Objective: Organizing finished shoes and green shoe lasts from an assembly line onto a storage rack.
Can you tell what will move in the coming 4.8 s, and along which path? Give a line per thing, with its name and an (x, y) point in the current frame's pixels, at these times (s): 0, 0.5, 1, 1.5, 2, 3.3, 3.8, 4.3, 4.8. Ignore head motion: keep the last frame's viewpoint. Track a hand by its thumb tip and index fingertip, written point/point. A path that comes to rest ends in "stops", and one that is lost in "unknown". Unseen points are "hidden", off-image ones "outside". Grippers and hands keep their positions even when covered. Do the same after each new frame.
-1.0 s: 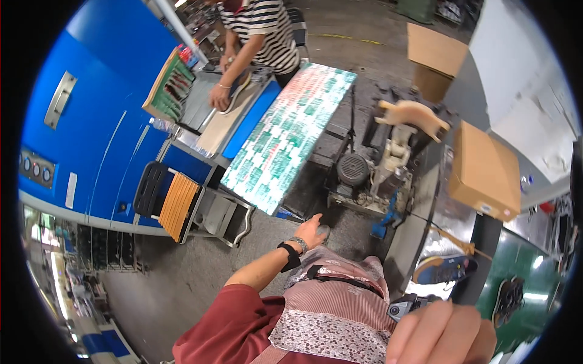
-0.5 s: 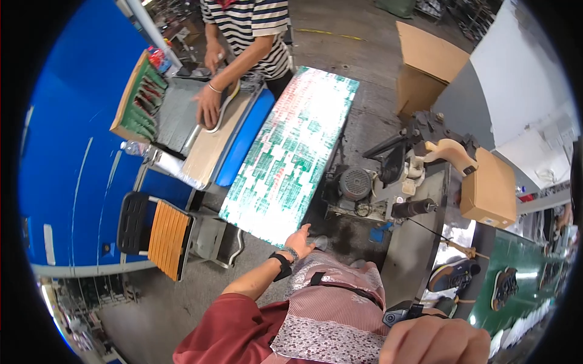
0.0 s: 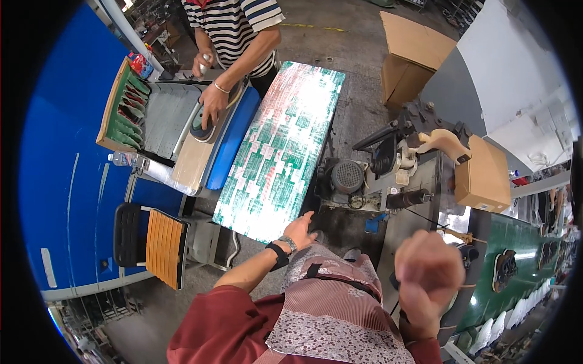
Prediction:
navy and brown sneaker: (214, 116) (275, 187) (319, 214) (470, 273) (463, 243) (435, 268) (386, 292) (475, 298) (465, 286)
navy and brown sneaker: (466, 257) (466, 257) (466, 257) (466, 257) (466, 257) (466, 257) (466, 257) (466, 257) (446, 279)
green shoe last: (201, 126) (330, 182) (432, 230) (477, 253) hidden hidden (459, 252) (513, 321) (477, 321)
left hand: (317, 235)/(313, 211) (281, 195)/(281, 165) (298, 225)/(294, 207) (407, 260)/(436, 237) (427, 233)/(426, 200) (411, 235)/(427, 239) (353, 276)/(352, 275) (453, 284)/(459, 266) (452, 278)/(448, 263)
right hand: (402, 289)/(416, 268) (393, 259)/(392, 252) (397, 266)/(394, 262) (448, 255)/(447, 232) (441, 220)/(470, 188) (445, 255)/(467, 235) (435, 232)/(422, 220) (458, 313)/(476, 316) (439, 304)/(451, 309)

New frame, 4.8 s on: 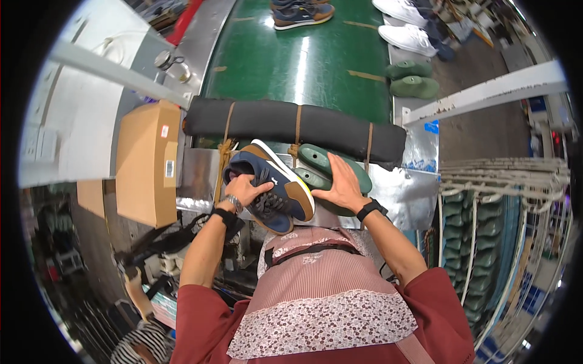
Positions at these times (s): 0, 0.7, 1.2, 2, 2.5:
navy and brown sneaker: (276, 179) (275, 69) (295, 90) hidden hidden
navy and brown sneaker: (267, 211) (273, 44) (305, 52) hidden hidden
green shoe last: (334, 167) (336, 193) (337, 200) (438, 348) (461, 338)
green shoe last: (321, 187) (354, 213) (349, 219) (428, 356) (456, 345)
left hand: (273, 185)/(257, 185) (282, 79)/(268, 71) (323, 200)/(320, 195) (428, 347)/(448, 343) (449, 341)/(462, 342)
right hand: (318, 188)/(333, 155) (329, 228)/(327, 204) (336, 228)/(345, 225) (424, 360)/(423, 351) (459, 346)/(455, 347)

